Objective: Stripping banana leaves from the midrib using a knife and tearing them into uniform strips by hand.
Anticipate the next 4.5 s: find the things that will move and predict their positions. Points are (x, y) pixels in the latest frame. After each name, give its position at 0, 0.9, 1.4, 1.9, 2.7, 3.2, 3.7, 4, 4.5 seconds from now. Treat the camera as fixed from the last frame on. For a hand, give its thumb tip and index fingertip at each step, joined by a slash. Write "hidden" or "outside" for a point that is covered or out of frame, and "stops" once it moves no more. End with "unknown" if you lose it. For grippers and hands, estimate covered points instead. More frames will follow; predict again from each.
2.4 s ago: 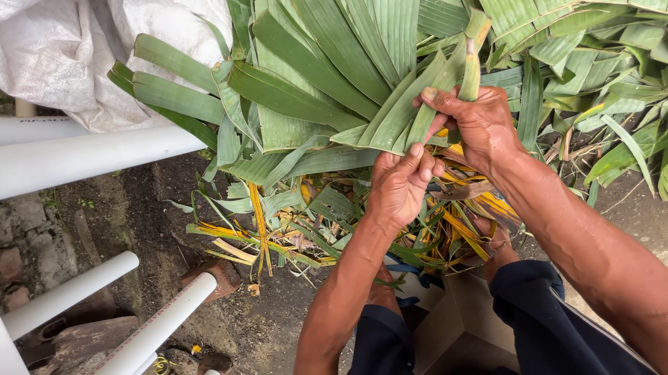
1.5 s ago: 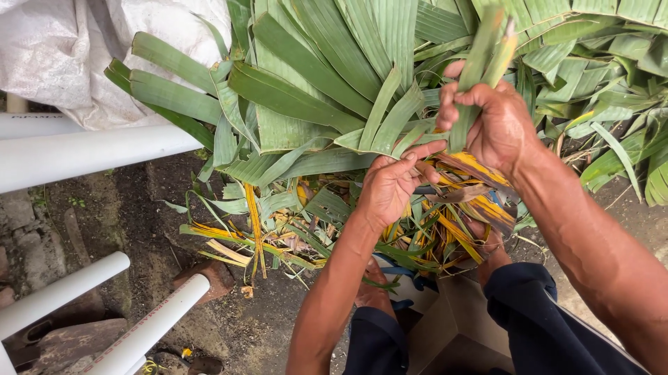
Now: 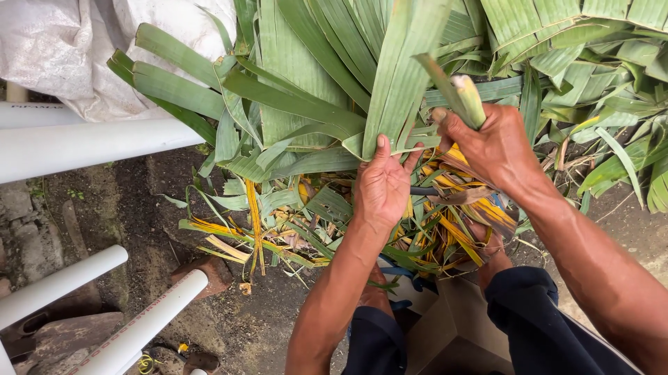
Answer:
split banana leaf: (365, 94) (368, 97) (368, 99) (355, 90) (377, 88) (358, 93) (352, 93) (346, 94) (363, 96)
bundle of banana leaf strips: (462, 99) (445, 99) (458, 98) (555, 49) (509, 116) (491, 86) (520, 53) (572, 38) (486, 67)
left hand: (381, 138)/(385, 128) (397, 138)/(395, 126) (396, 144)/(399, 131) (382, 141)/(394, 125) (402, 129)/(417, 132) (352, 142)/(392, 114) (346, 150)/(386, 164) (344, 153)/(369, 127) (344, 149)/(387, 129)
right hand: (436, 120)/(439, 130) (418, 129)/(418, 125) (432, 113)/(441, 121) (512, 73)/(512, 59) (445, 157)/(444, 130) (444, 119)/(450, 116) (470, 76)/(495, 75) (547, 46)/(559, 36) (454, 103)/(444, 112)

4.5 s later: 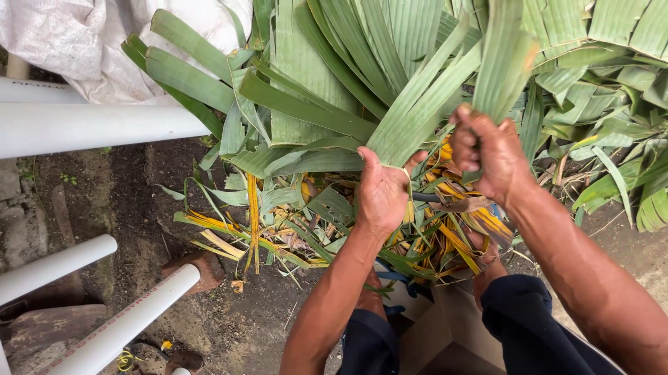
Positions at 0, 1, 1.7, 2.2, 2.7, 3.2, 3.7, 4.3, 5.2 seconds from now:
split banana leaf: (376, 99) (375, 92) (376, 98) (379, 94) (387, 90) (385, 86) (397, 71) (408, 68) (395, 81)
bundle of banana leaf strips: (499, 78) (474, 91) (618, 33) (476, 80) (489, 81) (505, 97) (543, 77) (564, 76) (560, 100)
left hand: (353, 150)/(398, 132) (365, 151)/(387, 128) (365, 155)/(405, 153) (368, 147)/(398, 124) (382, 141)/(412, 128) (383, 124)/(410, 120) (396, 99)/(436, 117) (428, 103)/(433, 118) (398, 129)/(405, 119)
right hand: (466, 111)/(454, 119) (428, 126)/(443, 130) (575, 17)/(607, 27) (448, 115)/(436, 113) (420, 118)/(435, 130) (445, 124)/(454, 144) (487, 98)/(495, 106) (500, 89)/(513, 98) (512, 115)/(507, 111)

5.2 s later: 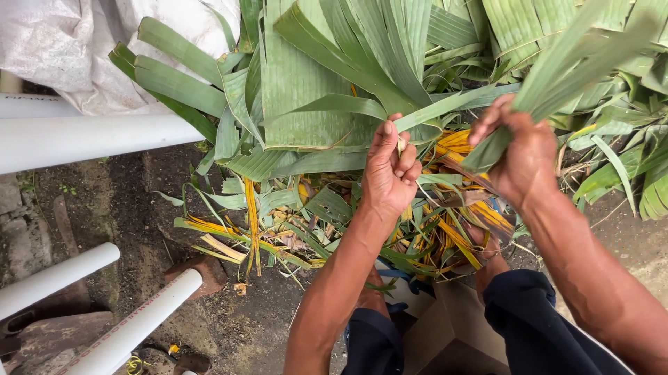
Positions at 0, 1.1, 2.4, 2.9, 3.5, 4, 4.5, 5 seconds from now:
split banana leaf: (381, 78) (386, 79) (406, 80) (397, 77) (366, 97) (353, 148) (357, 156) (373, 175)
bundle of banana leaf strips: (548, 89) (534, 77) (516, 91) (562, 45) outside (563, 42) (443, 142) (527, 132)
left hand: (386, 127)/(394, 116) (418, 127)/(415, 128) (412, 118)/(419, 125) (398, 124)/(412, 146) (374, 136)/(387, 136) (358, 179)/(385, 168) (366, 184)/(385, 178) (380, 193)/(397, 183)
right hand: (501, 106)/(496, 102) (496, 112)/(489, 101) (465, 109)/(474, 123) (512, 64)/(531, 73) outside (516, 88)/(503, 105) (421, 181)/(412, 198) (497, 152)/(471, 169)

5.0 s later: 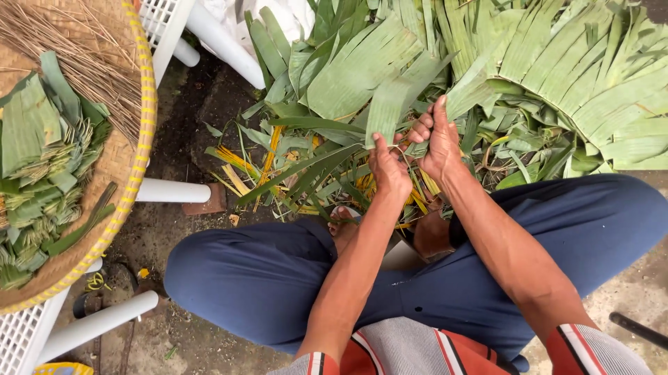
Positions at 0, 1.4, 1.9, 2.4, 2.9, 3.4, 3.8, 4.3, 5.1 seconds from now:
split banana leaf: (371, 120) (385, 114) (379, 120) (375, 119) (380, 122) (391, 113) (390, 115) stops
bundle of banana leaf strips: (464, 89) (469, 81) (449, 84) (451, 90) (448, 86) (465, 80) (465, 79) (459, 83) (458, 81)
left hand: (372, 132)/(384, 134) (382, 130)/(385, 123) (376, 135)/(373, 127) (358, 133)/(362, 125) (364, 135)/(367, 132) (384, 130)/(383, 123) (386, 136)/(382, 127) (393, 134)/(385, 124) (397, 137)/(387, 126)
right hand: (447, 97)/(432, 111) (428, 121)/(436, 124) (416, 125)/(425, 125) (416, 129)/(424, 133) (414, 127)/(420, 129) (425, 116)/(430, 116) (427, 120)/(432, 113) (415, 125)/(426, 121) (417, 124)/(428, 120)

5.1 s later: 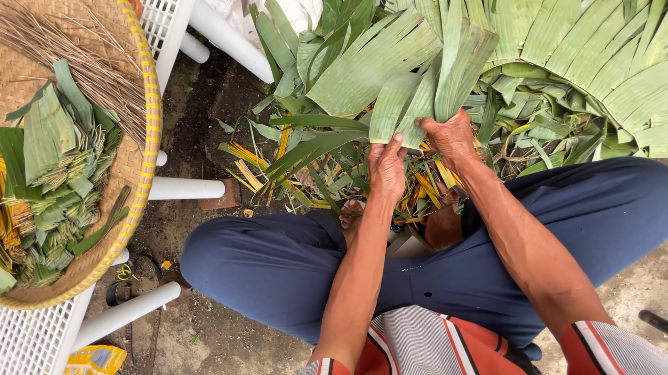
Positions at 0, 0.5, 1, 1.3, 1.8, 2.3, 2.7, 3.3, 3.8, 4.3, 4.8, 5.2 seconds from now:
split banana leaf: (388, 117) (387, 119) (384, 121) (387, 117) (384, 116) (397, 120) (400, 120) (403, 120) (405, 119) (407, 118) (407, 116) (398, 116)
bundle of banana leaf strips: (459, 78) (459, 79) (453, 83) (466, 78) (648, 80) (473, 84) (472, 82) (498, 76) (508, 73) (512, 73) (511, 73) (467, 77)
left hand: (400, 136)/(390, 125) (404, 138)/(391, 128) (401, 140)/(389, 131) (403, 139)/(390, 129) (385, 137)/(379, 128) (394, 134)/(387, 133) (404, 134)/(397, 123) (399, 133)/(397, 119) (388, 129)/(405, 117) (386, 130)/(406, 119) (402, 137)/(420, 143) (432, 120)/(426, 112)
right hand: (419, 123)/(430, 118) (419, 125)/(430, 114) (413, 128)/(427, 111) (427, 119)/(441, 109) (605, 52)/(603, 52) (430, 116)/(440, 125) (434, 121)/(441, 120) (449, 110)/(460, 111) (457, 104)/(467, 108) (460, 105)/(468, 109) (457, 107)/(467, 112) (434, 125)/(437, 127)

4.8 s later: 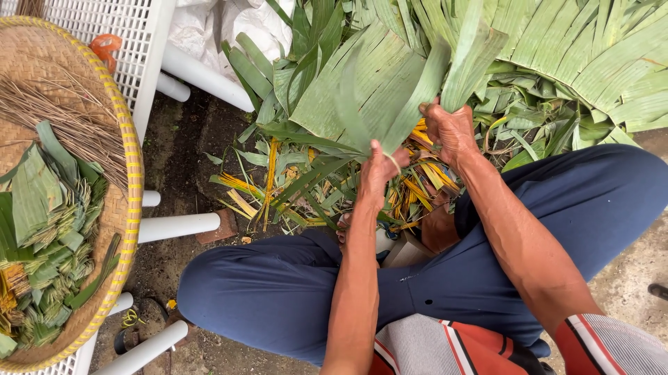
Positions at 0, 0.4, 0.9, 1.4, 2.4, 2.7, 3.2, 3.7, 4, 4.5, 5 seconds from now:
split banana leaf: (376, 123) (366, 124) (374, 115) (375, 114) (377, 112) (374, 107) (380, 123) (372, 121) (373, 121) (367, 121) (339, 129)
bundle of banana leaf strips: (468, 69) (426, 78) (443, 72) (438, 74) (486, 82) (416, 102) (430, 103) (436, 96) (444, 92) (544, 73) (466, 85)
left hand: (375, 144)/(394, 147) (398, 124)/(392, 117) (399, 130)/(397, 126) (399, 130)/(397, 126) (375, 125)/(373, 122) (384, 123)/(382, 119) (362, 136)/(397, 147) (370, 135)/(379, 128) (370, 136)/(374, 126) (363, 141)/(370, 130) (349, 140)/(352, 131)
right hand: (422, 108)/(432, 111) (402, 128)/(406, 130) (410, 119)/(416, 120) (411, 123)/(416, 127) (454, 94)/(446, 108) (391, 141)/(399, 147) (403, 135)/(408, 133) (409, 133)/(414, 128) (411, 130)/(416, 127) (513, 65)/(515, 67) (436, 101)/(427, 115)

